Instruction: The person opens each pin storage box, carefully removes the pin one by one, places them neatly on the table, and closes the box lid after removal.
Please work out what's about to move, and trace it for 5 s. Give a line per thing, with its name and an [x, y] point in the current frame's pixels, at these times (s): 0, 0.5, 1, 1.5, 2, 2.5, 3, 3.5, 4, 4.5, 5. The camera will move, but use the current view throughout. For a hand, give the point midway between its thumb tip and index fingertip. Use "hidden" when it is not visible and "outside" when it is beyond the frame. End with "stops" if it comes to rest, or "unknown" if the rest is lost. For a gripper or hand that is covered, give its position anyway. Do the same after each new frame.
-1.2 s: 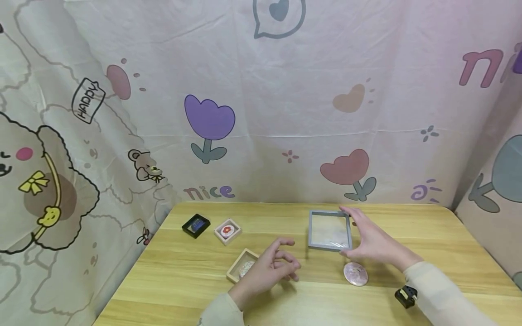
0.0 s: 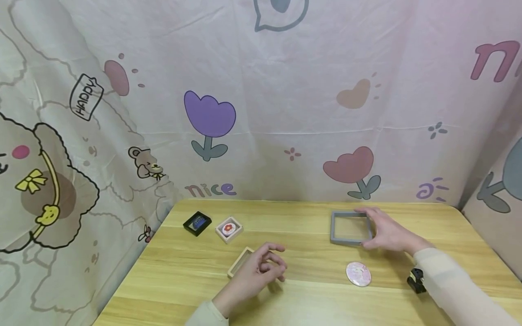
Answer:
beige square pin box: [242, 263] [242, 263] [242, 263] [242, 263] [242, 263] [242, 263] [242, 263] [242, 263] [242, 263] [248, 280] [250, 287]
left hand: [280, 262] [279, 262] [279, 261] [267, 250] [257, 251] [239, 247] [233, 250] [235, 249] [240, 251] [242, 253] [244, 257]
right hand: [355, 230] [364, 234] [365, 233] [347, 226] [322, 235] [296, 262] [272, 304] outside outside outside [258, 319]

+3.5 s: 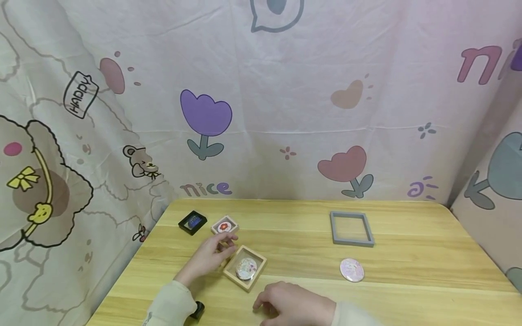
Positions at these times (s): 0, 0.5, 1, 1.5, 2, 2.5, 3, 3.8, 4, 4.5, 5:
beige square pin box: [245, 267] [245, 267] [247, 268] [250, 273] [256, 278] [259, 279] [263, 281] [270, 287] [273, 282] [277, 276] [276, 276]
round cream illustrated pin: [246, 268] [246, 268] [247, 268] [252, 272] [256, 276] [261, 277] [267, 276] [275, 275] [277, 273] stops
left hand: [231, 247] [236, 249] [237, 251] [240, 255] [245, 258] [247, 260] [246, 266] [248, 280] [250, 283] [254, 290] [255, 274]
right hand: [252, 324] outside [247, 323] [254, 315] [259, 320] [264, 319] [280, 311] [292, 292] [293, 288] [292, 285] [292, 283]

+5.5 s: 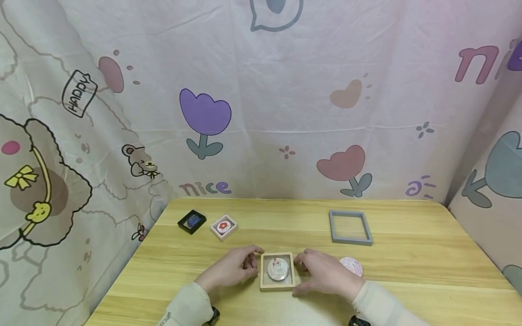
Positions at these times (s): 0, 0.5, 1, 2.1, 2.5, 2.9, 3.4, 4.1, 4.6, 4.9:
beige square pin box: [277, 272] [278, 273] [281, 272] [282, 282] [282, 280] [283, 274] [288, 257] [291, 252] [293, 256] [292, 256]
round cream illustrated pin: [278, 269] [277, 270] [280, 269] [281, 279] [282, 277] [283, 271] [286, 256] [288, 251] [288, 255] [289, 255]
left hand: [256, 267] [254, 271] [254, 277] [258, 289] [263, 281] [264, 264] [264, 246] [276, 250] [279, 257] [279, 258]
right hand: [290, 282] [291, 280] [293, 276] [277, 287] [279, 281] [282, 273] [287, 259] [291, 253] [288, 257] [286, 258]

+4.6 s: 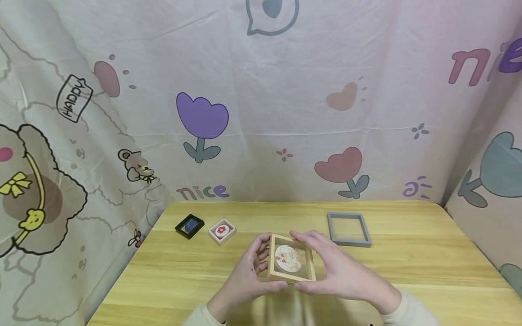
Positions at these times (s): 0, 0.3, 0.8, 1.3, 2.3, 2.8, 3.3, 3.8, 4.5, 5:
right hand: [288, 261] [285, 262] [284, 263] [284, 265] [285, 269] [287, 269] [291, 269] [290, 264] [293, 252] [299, 237]

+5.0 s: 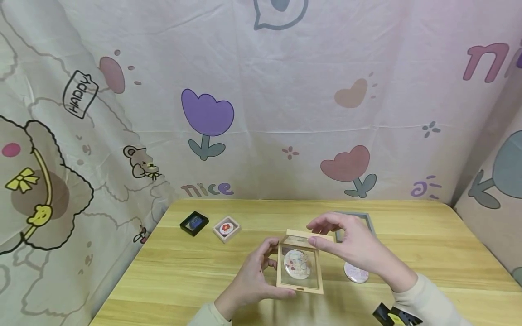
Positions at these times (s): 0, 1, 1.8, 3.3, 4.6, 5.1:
beige square pin box: [299, 264] [302, 264] [299, 259] [296, 253] [294, 250] [293, 250]
round cream illustrated pin: [298, 264] [299, 267] [296, 262] [293, 259] [300, 255] [305, 252]
left hand: [289, 269] [290, 273] [285, 268] [284, 264] [283, 263] [282, 261]
right hand: [305, 237] [309, 226] [315, 221] [284, 262] [290, 258] [294, 256]

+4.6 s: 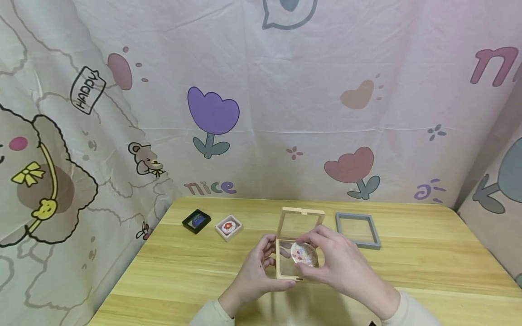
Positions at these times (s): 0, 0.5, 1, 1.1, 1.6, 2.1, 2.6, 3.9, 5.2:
round cream illustrated pin: [304, 254] [309, 252] [317, 248] [319, 248] [325, 247] [329, 254] [331, 263] stops
left hand: [286, 262] [284, 260] [279, 255] [278, 254] [277, 252] [278, 253] [278, 253] [281, 257] [287, 263]
right hand: [293, 258] [298, 255] [307, 252] [309, 251] [314, 249] [321, 256] [324, 267] [315, 243] [311, 224]

